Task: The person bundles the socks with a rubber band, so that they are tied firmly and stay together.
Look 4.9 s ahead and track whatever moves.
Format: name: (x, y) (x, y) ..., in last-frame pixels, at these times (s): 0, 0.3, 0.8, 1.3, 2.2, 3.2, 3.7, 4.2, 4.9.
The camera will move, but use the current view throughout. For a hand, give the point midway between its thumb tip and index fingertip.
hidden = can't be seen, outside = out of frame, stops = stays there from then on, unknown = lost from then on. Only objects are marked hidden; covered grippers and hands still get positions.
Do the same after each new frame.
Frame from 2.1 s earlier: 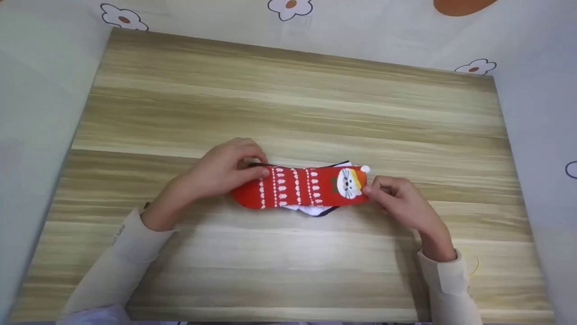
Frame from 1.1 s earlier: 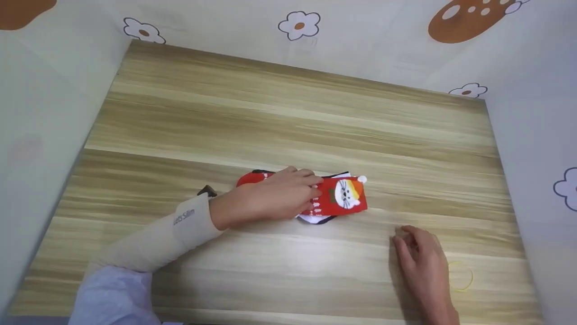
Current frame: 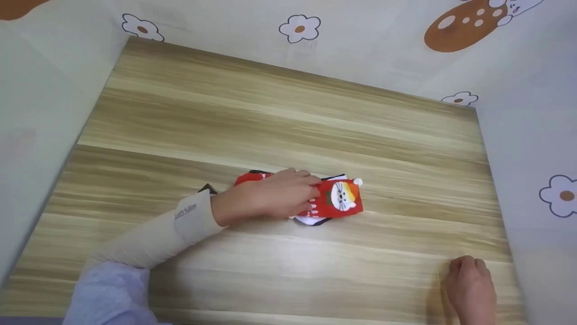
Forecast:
yellow rubber band: (437, 256) (433, 251) (428, 223) (423, 209) (396, 200) (369, 197) (338, 190) (338, 189) (348, 186)
left hand: (312, 210) (316, 196) (315, 191) (318, 194) (318, 198) (328, 191) (327, 195) (333, 188) (339, 175)
right hand: (452, 269) (436, 246) (434, 213) (418, 200) (382, 198) (363, 200) (335, 193) (332, 192) (338, 190)

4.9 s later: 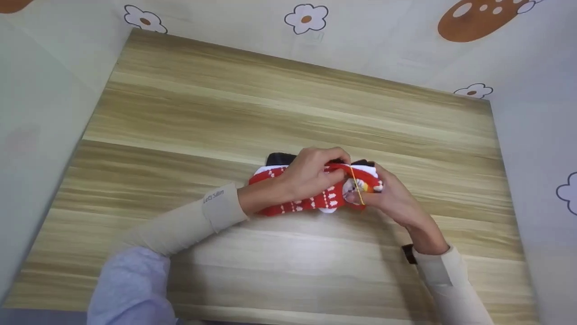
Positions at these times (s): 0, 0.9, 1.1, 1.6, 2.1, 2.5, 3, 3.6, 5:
stack of red, white and black socks: (311, 188) (312, 191) (309, 190) (305, 190) (305, 188) (303, 186) (303, 182) (303, 176) (304, 165)
yellow rubber band: (356, 184) (350, 185) (345, 188) (341, 186) (340, 183) (340, 183) (346, 186) (343, 168) (342, 188)
left hand: (346, 171) (343, 176) (341, 180) (334, 181) (332, 186) (337, 211) (337, 196) (332, 174) (329, 155)
right hand: (345, 186) (346, 188) (349, 187) (348, 184) (353, 178) (370, 178) (371, 185) (343, 189) (328, 216)

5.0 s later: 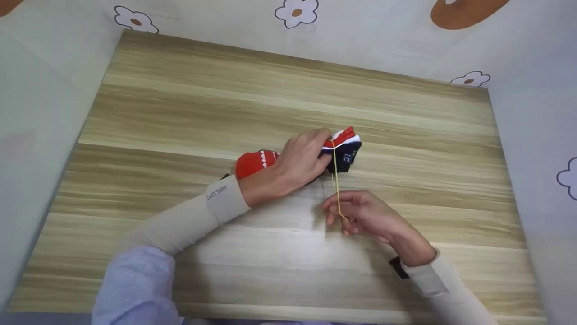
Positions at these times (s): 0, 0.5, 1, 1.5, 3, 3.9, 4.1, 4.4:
stack of red, white and black socks: (300, 160) (298, 158) (295, 155) (297, 171) (306, 176) (296, 175) (295, 178) (293, 180)
left hand: (324, 149) (324, 146) (320, 140) (325, 163) (334, 168) (308, 191) (297, 191) (284, 187)
right hand: (325, 210) (338, 187) (335, 194) (331, 187) (333, 179) (342, 189) (341, 193) (338, 198)

